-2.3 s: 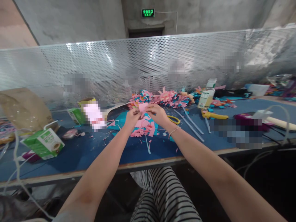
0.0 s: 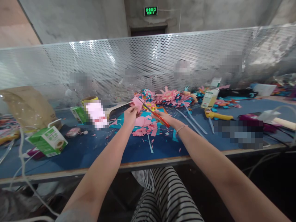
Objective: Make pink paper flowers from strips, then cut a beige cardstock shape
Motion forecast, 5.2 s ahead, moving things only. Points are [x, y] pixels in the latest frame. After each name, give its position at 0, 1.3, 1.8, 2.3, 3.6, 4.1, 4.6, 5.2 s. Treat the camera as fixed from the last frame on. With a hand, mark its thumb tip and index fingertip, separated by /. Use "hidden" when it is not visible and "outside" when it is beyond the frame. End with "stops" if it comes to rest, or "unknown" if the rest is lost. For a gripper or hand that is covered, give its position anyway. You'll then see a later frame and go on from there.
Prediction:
pink paper piece: [137, 104] [139, 104] [139, 105] [139, 105] [141, 106] [141, 108] [141, 108] [147, 111]
orange-handled scissors: hidden [154, 114] [154, 114] hidden [153, 114] [158, 117] [161, 119] [166, 124]
left hand: [140, 105]/[139, 109] [140, 106]/[140, 110] [140, 107]/[139, 111] [140, 106]/[139, 109] [143, 107]/[142, 111] [144, 107]/[142, 111] [143, 110]/[141, 110] [150, 113]/[144, 113]

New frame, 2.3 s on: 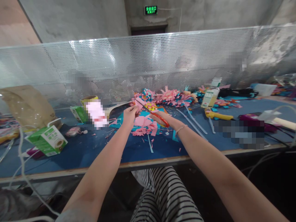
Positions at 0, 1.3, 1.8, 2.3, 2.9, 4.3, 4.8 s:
pink paper piece: [139, 104] [141, 106] [141, 108] [141, 108] [147, 111] stops
orange-handled scissors: hidden [153, 114] [157, 117] [161, 119] [166, 124] stops
left hand: [140, 106]/[139, 108] [143, 107]/[142, 111] [144, 107]/[142, 111] [143, 109]/[141, 109] [150, 113]/[144, 113] [149, 110]/[147, 112] [149, 115]/[149, 111]

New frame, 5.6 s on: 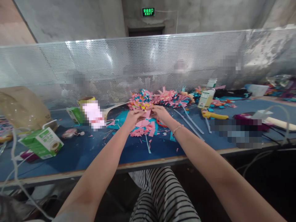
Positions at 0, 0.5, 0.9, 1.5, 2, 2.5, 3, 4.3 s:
left hand: [145, 113]/[145, 113] [149, 116]/[145, 114] [150, 117]/[146, 116] [151, 117]/[147, 117] [152, 119]/[148, 120] [152, 120]/[148, 120] [151, 117]/[146, 121] [145, 111]/[144, 112]
right hand: [150, 110]/[149, 110] [148, 112]/[148, 109] [148, 112]/[148, 111] [147, 111]/[146, 112] [148, 110]/[148, 113] [149, 109]/[149, 111] [149, 109]/[150, 111] [145, 114]/[147, 115]

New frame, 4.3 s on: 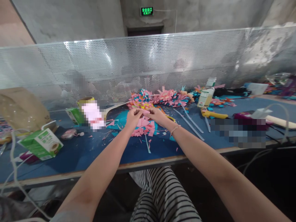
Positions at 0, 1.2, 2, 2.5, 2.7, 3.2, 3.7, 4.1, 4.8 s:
left hand: [144, 110]/[143, 112] [141, 109]/[140, 110] [143, 112]/[139, 107] [144, 112]/[142, 111] [144, 112]/[142, 111] [142, 110]/[141, 110] [139, 108]/[138, 110] [148, 113]/[146, 114] [144, 118]/[146, 113]

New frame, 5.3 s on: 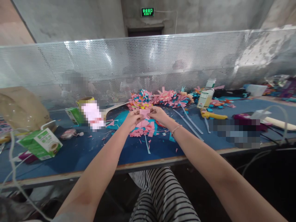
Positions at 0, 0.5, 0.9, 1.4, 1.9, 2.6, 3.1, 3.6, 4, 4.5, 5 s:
pink paper piece: [145, 114] [145, 114] [144, 114] [145, 115] [145, 113] [144, 114] [145, 114] [144, 111] [143, 111] [142, 112] [136, 111]
orange-handled scissors: [164, 125] [164, 125] [164, 125] [164, 125] [164, 125] [164, 125] [164, 125] [164, 125] [164, 125] [164, 125] [157, 114]
left hand: [144, 116]/[144, 111] [140, 115]/[143, 113] [142, 113]/[144, 112] [144, 113]/[141, 111] [144, 112]/[141, 111] [145, 113]/[143, 114] [144, 113]/[144, 114] [143, 112]/[141, 110] [142, 113]/[140, 109] [145, 113]/[143, 112] [141, 110]/[139, 111]
right hand: [148, 115]/[147, 112] [149, 111]/[149, 112] [146, 113]/[148, 112] [147, 114]/[149, 112] [147, 113]/[149, 111] [146, 114]/[146, 113] [146, 113]/[147, 115] [149, 112]/[147, 110] [149, 111]/[149, 105] [154, 114]/[152, 110] [158, 117]/[160, 117]

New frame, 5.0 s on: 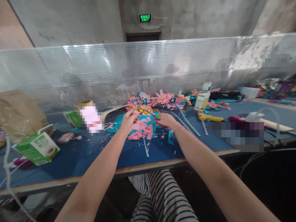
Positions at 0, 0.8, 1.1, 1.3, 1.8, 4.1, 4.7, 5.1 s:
pink paper piece: [136, 114] [135, 112] [135, 112] [135, 113] [135, 113] [137, 115] [141, 117] [144, 118]
orange-handled scissors: [155, 117] [151, 120] [151, 120] [151, 120] [151, 120] hidden [164, 118] [164, 118]
left hand: [140, 113]/[138, 114] [138, 111]/[138, 114] [139, 111]/[138, 114] [139, 111]/[138, 113] [139, 112]/[138, 115] [137, 113]/[138, 112] [145, 118]/[144, 114] [145, 119]/[144, 113]
right hand: [157, 120]/[159, 119] [143, 122]/[148, 123] [143, 121]/[148, 124] [144, 121]/[150, 124] [144, 122]/[151, 124] unknown

